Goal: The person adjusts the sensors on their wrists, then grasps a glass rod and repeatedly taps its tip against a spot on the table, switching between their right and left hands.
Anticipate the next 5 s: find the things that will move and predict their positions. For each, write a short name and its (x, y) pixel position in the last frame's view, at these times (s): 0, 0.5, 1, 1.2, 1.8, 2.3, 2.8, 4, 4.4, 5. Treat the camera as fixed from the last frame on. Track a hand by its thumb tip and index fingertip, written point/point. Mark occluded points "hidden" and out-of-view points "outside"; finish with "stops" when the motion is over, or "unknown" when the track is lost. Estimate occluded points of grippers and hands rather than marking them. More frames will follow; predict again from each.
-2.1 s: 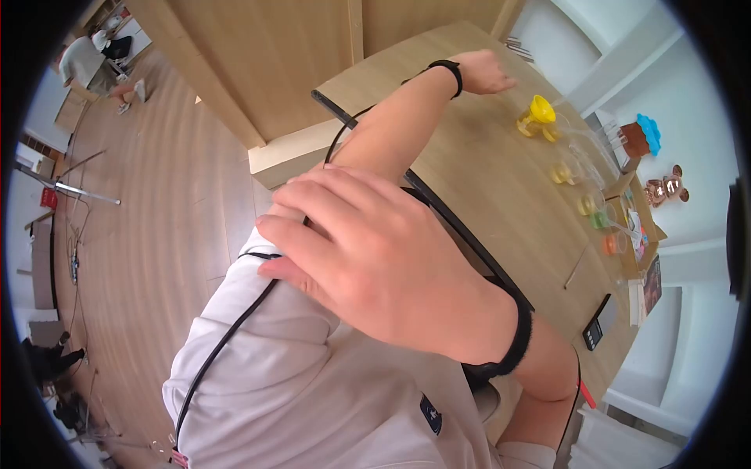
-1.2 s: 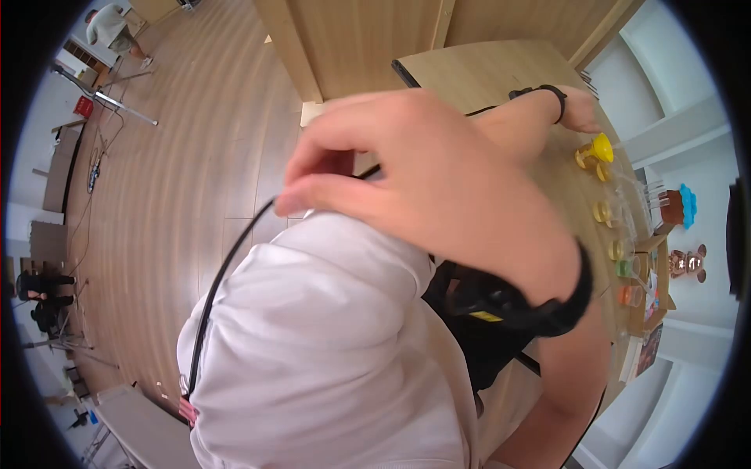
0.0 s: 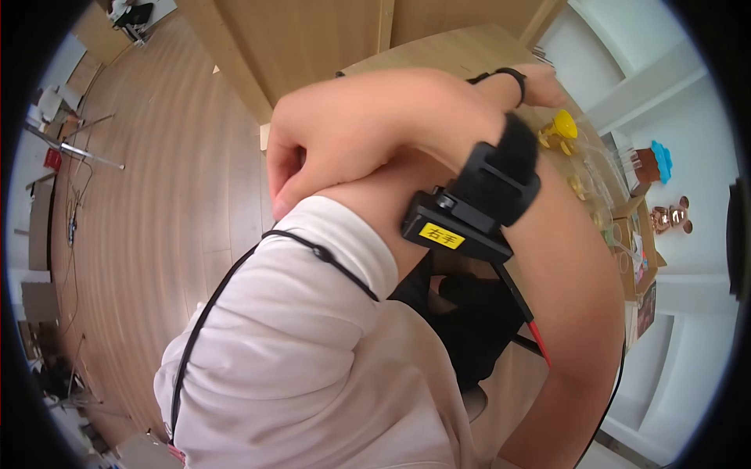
left hand: (547, 95)/(548, 96) (520, 62)/(523, 60) (509, 41)/(510, 35) (505, 41)/(505, 34) (492, 25)/(488, 21) (442, 32)/(445, 24) (525, 159)/(534, 156) unknown
right hand: (298, 205)/(291, 191) (209, 399)/(205, 358) (226, 392)/(227, 376) (201, 390)/(196, 351) (361, 304)/(370, 240) (698, 320)/(695, 318) unknown

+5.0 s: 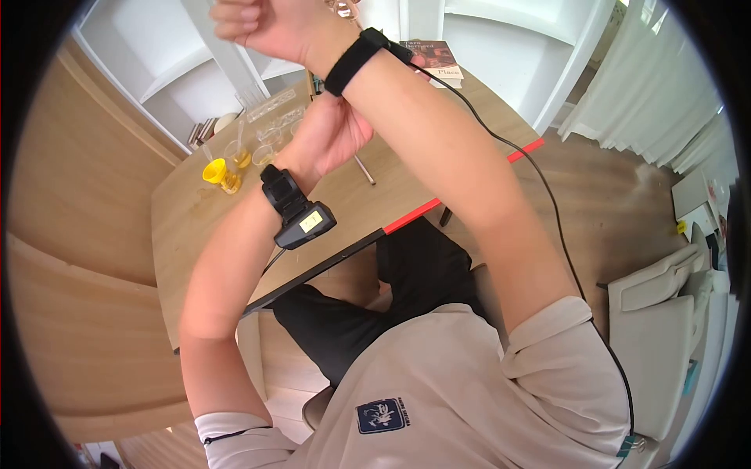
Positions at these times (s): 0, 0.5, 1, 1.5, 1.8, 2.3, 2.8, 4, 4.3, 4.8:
left hand: (358, 64)/(396, 67) (284, 128)/(295, 134) (407, 122)/(406, 78) (415, 113)/(421, 66) (416, 107)/(414, 50) (404, 119)/(373, 34) (341, 142)/(311, 84) (404, 127)/(389, 101) (393, 109)/(380, 93) (365, 112)/(368, 107)
right hand: outside (276, 141)/(306, 130) (324, 171)/(321, 157) (341, 112)/(335, 97) (329, 117)/(323, 105) (315, 130)/(308, 122) (327, 134)/(350, 121) (314, 33)/(332, 46) (337, 20)/(350, 33) (355, 15)/(368, 27)

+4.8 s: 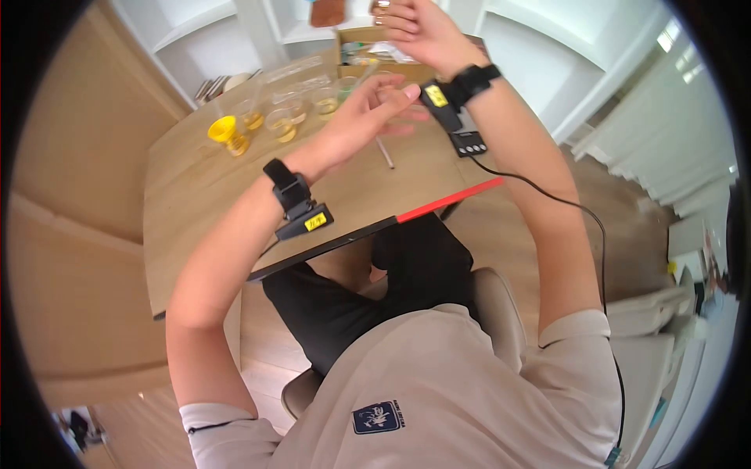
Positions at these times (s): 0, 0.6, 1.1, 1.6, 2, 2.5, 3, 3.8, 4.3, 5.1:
left hand: (412, 92)/(411, 88) (211, 52)/(203, 48) (160, 44)/(155, 49) (193, 73)/(245, 70) (327, 240)/(340, 247) (207, 171)/(231, 182) (143, 170)/(160, 169) (199, 136)/(196, 142) (155, 141)/(163, 145) (140, 138)/(144, 135)
right hand: outside/(427, 5) (197, 193)/(204, 168) (201, 147)/(185, 164) (269, 179)/(258, 163) (183, 272)/(168, 247) (208, 231)/(147, 255) (188, 215)/(141, 237) (197, 226)/(148, 242) (186, 242)/(145, 194) (156, 234)/(167, 242)

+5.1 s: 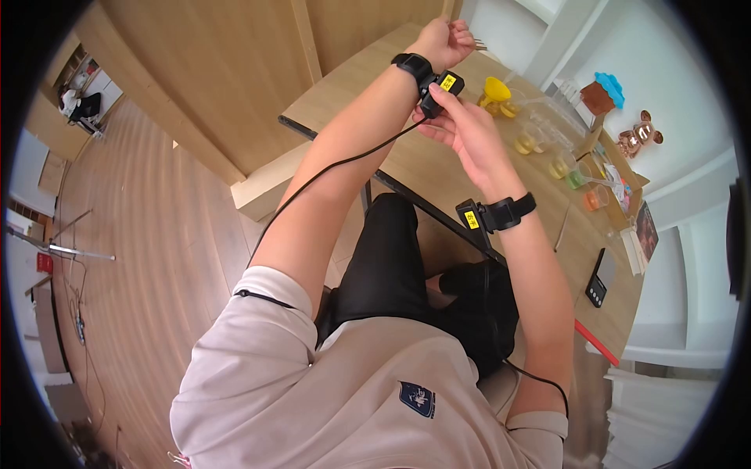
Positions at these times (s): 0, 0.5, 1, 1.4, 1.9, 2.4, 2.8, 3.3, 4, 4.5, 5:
thin silvery stirring rod: (562, 225) (562, 225) (562, 225) (562, 225) (562, 225) (562, 225) (562, 225) (562, 227) (562, 231) (590, 201) (581, 184)
left hand: (451, 16)/(459, 20) (497, 30)/(496, 34) (416, 62)/(427, 64) (379, 68)/(387, 68) (365, 64)/(369, 65) (379, 70)/(388, 74) (399, 72)/(395, 73) (460, 89)/(454, 84) (515, 85)/(527, 100) (455, 59)/(468, 61) (462, 60)/(474, 66)
right hand: (438, 87)/(424, 100) (446, 95)/(427, 112) (644, 249)/(637, 254) (638, 375)/(629, 384) (629, 371)/(621, 381) (629, 353)/(634, 350) (641, 334)/(637, 342) (634, 332)/(631, 339) (564, 214)/(574, 222) (592, 179)/(584, 185) (607, 177)/(598, 176)

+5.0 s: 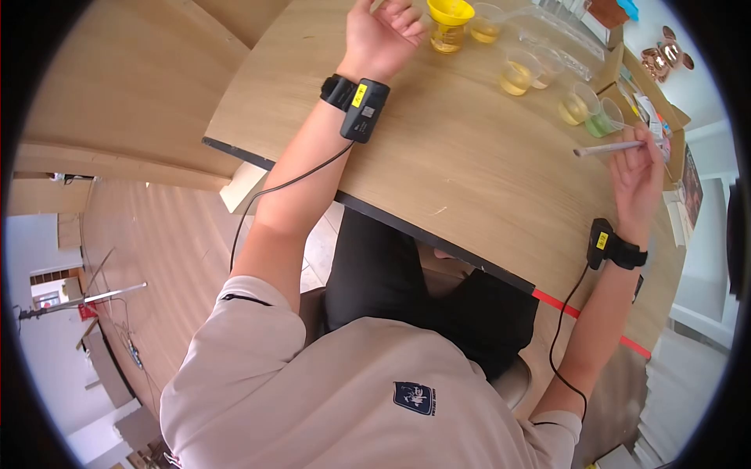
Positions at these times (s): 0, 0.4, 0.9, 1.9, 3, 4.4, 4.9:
thin silvery stirring rod: (610, 148) (649, 185) (639, 165) (611, 123) (612, 153) (705, 160) (649, 133)
left hand: outside outside outside outside outside/(448, 15) (627, 256)/(625, 244) (525, 50)/(522, 28)
right hand: (650, 134)/(636, 132) (659, 142)/(650, 148) (652, 150)/(644, 135) (652, 135)/(636, 132) (610, 130)/(608, 136) (683, 104)/(688, 122) (656, 118)/(651, 119)

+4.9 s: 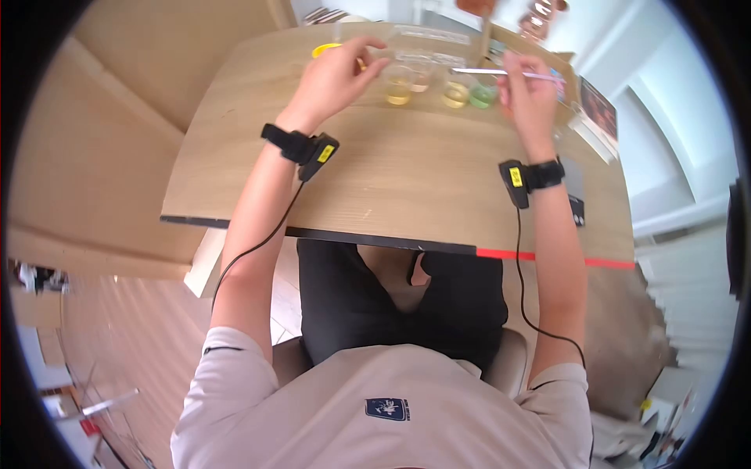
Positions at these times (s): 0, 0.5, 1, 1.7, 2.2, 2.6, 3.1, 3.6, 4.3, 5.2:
thin silvery stirring rod: (508, 74) (497, 96) (485, 108) (495, 107) (493, 106) (483, 105) (477, 105) (468, 108) stops
left hand: (387, 63)/(383, 48) (329, 41)/(341, 53) (321, 41)/(329, 53) (321, 42)/(329, 54) (317, 40)/(325, 53) (321, 41)/(327, 53) (336, 49)/(343, 58) (346, 55)/(354, 60) (334, 54)/(339, 56) (333, 55)/(338, 58)
right hand: (505, 58)/(506, 63) (502, 80)/(498, 86) (482, 92)/(483, 97) (487, 91)/(487, 92) (489, 94)/(491, 92) (480, 98)/(488, 90) (476, 99)/(491, 78) (475, 98)/(484, 70) (466, 105)/(479, 72) (474, 98)/(478, 67)

